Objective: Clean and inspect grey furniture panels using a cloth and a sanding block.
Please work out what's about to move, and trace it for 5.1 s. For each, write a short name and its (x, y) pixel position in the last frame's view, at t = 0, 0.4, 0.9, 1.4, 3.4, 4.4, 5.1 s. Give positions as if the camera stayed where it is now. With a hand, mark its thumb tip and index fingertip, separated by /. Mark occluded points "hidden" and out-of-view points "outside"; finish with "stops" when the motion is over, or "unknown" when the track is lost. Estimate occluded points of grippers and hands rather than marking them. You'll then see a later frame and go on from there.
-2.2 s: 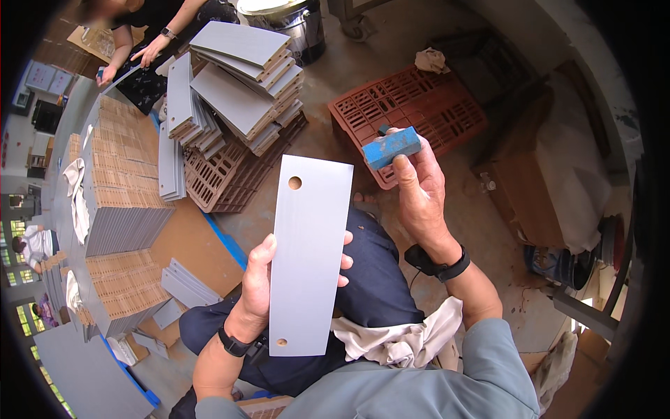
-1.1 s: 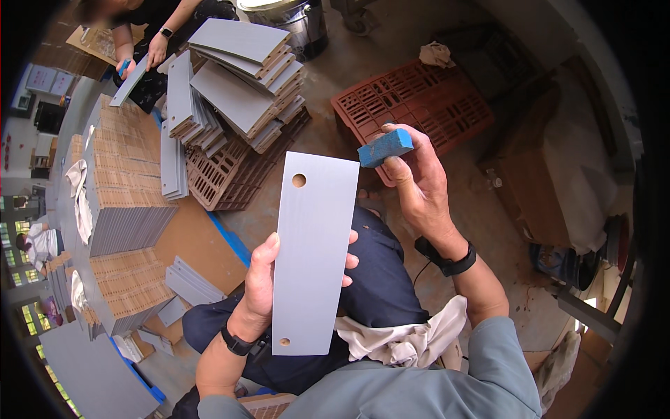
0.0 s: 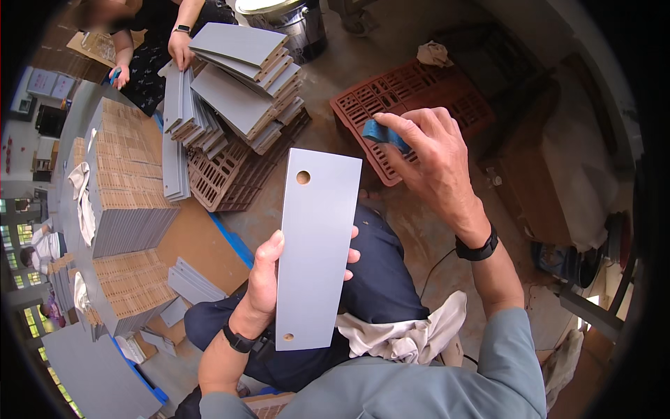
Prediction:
grey panel with two holes: (317, 248) (318, 246) (319, 243) (304, 249) (188, 309) (150, 329) (204, 286)
blue sanding block: (386, 134) (451, 138) (429, 145) stops
off-white cloth: (404, 335) (404, 335) (404, 335) (404, 335) (404, 335) (404, 335) (369, 322)
right hand: (389, 153)/(381, 123) (445, 142)/(453, 132) (424, 150)/(433, 141) (415, 152)/(419, 136) (205, 287)/(201, 256) (207, 310)/(177, 273) (372, 375)/(334, 348)

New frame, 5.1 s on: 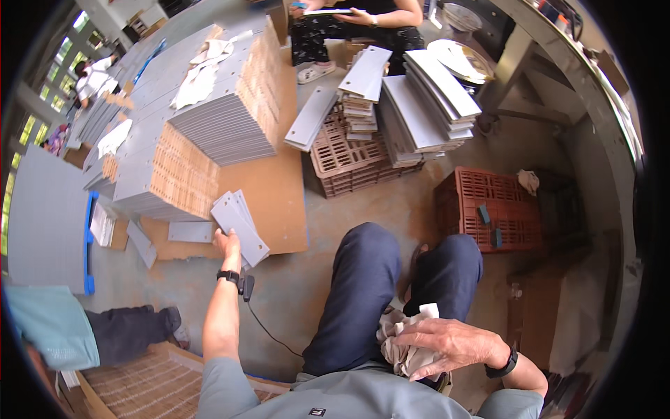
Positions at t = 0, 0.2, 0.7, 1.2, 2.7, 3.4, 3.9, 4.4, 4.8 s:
grey panel with two holes: (443, 82) (443, 82) (443, 82) (451, 79) (390, 233) (384, 234) (359, 218) (349, 209) (346, 224)
off-white cloth: (408, 340) (404, 340) (462, 188) (463, 152) (406, 182) (465, 137) (370, 211) (416, 273) (368, 247)
left hand: (230, 228)/(216, 227) (276, 182)/(262, 171) (430, 143)/(416, 132) (414, 160)/(400, 148) (361, 230)/(393, 232) (347, 230)/(399, 243) (326, 215)/(377, 217) (320, 212)/(349, 198) (319, 217)/(367, 205)
right hand: (412, 377)/(398, 340) (410, 371)/(403, 354) (469, 133)/(487, 135) (463, 114)/(481, 109) (415, 145)/(416, 137) (500, 127)/(496, 112) (378, 224)/(367, 200) (414, 273)/(404, 258) (385, 266)/(386, 238)

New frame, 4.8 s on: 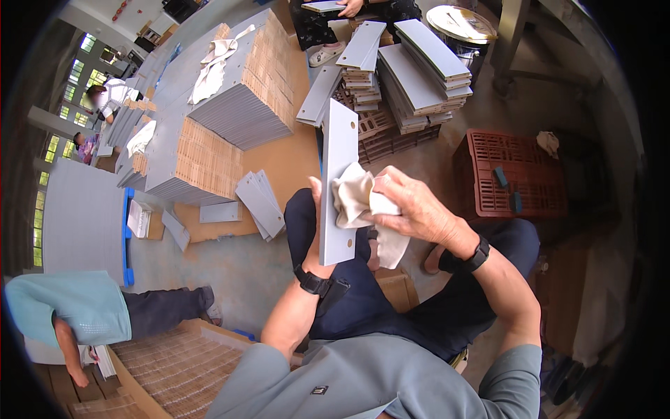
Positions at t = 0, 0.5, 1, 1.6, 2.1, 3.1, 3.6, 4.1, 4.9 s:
grey panel with two holes: (338, 183) (355, 195) (357, 196) (353, 182) (342, 188) (322, 182) (353, 172) (413, 172) (449, 185)
blue sanding block: (516, 201) (516, 201) (516, 201) (516, 201) (516, 201) (516, 201) (516, 201) (513, 203) (514, 254)
off-white cloth: (366, 206) (356, 201) (446, 109) (411, 215) (439, 218) (420, 277) (440, 325) (449, 317) (449, 317)
left hand: (309, 176)/(360, 165) (311, 191)/(344, 182) (331, 196)/(377, 182) (326, 178)/(365, 170) (317, 187)/(359, 169) (297, 171)/(333, 151) (322, 153)/(354, 134) (388, 140)/(421, 133) (454, 185)/(451, 151)
right hand: (377, 220)/(373, 191) (366, 206)/(348, 188) (444, 95)/(447, 84) (384, 238)/(367, 233) (432, 212)/(427, 199) (401, 284)/(384, 273) (433, 361)/(426, 337) (512, 208)/(522, 205) (506, 260)/(518, 244)

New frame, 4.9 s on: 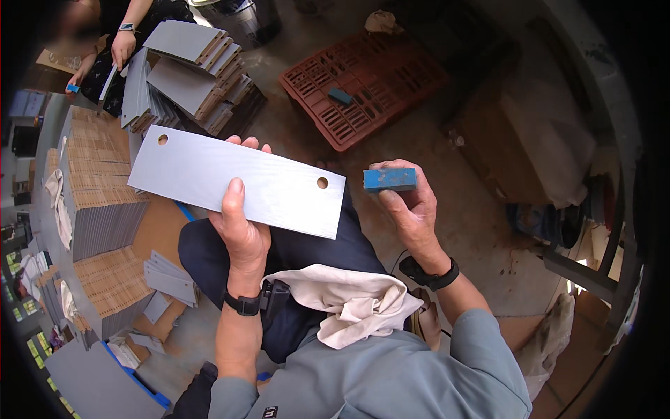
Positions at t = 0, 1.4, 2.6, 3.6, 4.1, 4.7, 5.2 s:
grey panel with two holes: (239, 182) (244, 179) (250, 178) (250, 176) (250, 177) (207, 196) (161, 276)
blue sanding block: (389, 179) (375, 177) (375, 174) (377, 153) (394, 127) (388, 114) (382, 102)
off-white cloth: (351, 302) (351, 302) (351, 302) (351, 302) (351, 302) (351, 302) (334, 296)
left hand: (236, 183)/(223, 143) (254, 193)/(223, 145) (254, 191)/(212, 143) (258, 190)/(224, 143) (243, 186)/(224, 143) (200, 174)/(225, 146) (156, 265)/(153, 265)
right hand: (380, 195)/(386, 166) (361, 190)/(377, 170) (363, 187)/(378, 167) (383, 171)/(373, 132) (387, 136)/(394, 120) (365, 91)/(367, 79) (351, 327)/(319, 310)

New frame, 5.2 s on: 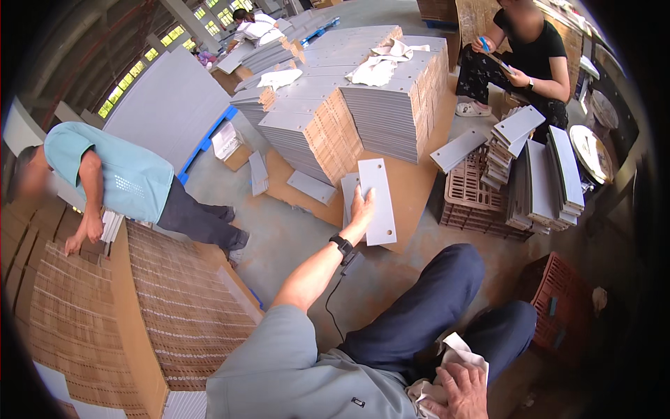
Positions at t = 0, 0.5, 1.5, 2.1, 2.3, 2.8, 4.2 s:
grey panel with two holes: (377, 201) (361, 213) (361, 208) stops
grey panel with two holes: (566, 167) (566, 167) (566, 167) (565, 174) (566, 194) (512, 233) (501, 212)
off-white cloth: (450, 377) (455, 365) (555, 279) (555, 254) (537, 282) (491, 333) (480, 325)
left hand: (380, 191)/(372, 185) (358, 204)/(341, 195) (556, 194)/(542, 181) (547, 197)/(545, 196) (535, 219)/(536, 214) (492, 209)/(523, 242) (478, 194)/(515, 221)
right hand: (432, 399)/(446, 373) (431, 399)/(441, 371) (567, 246)/(578, 240) (567, 223)/(569, 222) (554, 242)/(543, 247) (498, 300)/(495, 301) (447, 336)/(446, 325)

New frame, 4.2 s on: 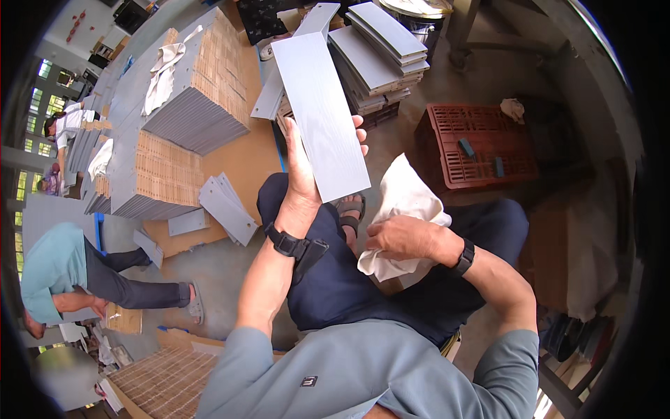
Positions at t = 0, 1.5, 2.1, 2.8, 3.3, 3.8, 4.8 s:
grey panel with two holes: (321, 115) (351, 143) (374, 174) (338, 152) (335, 153) (372, 157) (393, 159)
blue sanding block: (498, 167) (498, 167) (498, 167) (498, 167) (498, 167) (500, 166) (478, 219)
off-white cloth: (403, 218) (427, 91) (423, 98) (393, 210) (435, 305) (440, 288) (440, 288)
left hand: (284, 121)/(345, 110) (325, 137)/(344, 122) (349, 160)/(394, 165) (318, 135)/(359, 132) (308, 126)/(349, 125) (355, 129)/(364, 125) (385, 139)/(377, 115)
right hand: (380, 252)/(370, 244) (431, 83)/(432, 66) (422, 68)/(426, 60) (372, 258)/(363, 246) (438, 338)/(426, 314) (492, 167)/(504, 164) (465, 226)/(488, 211)

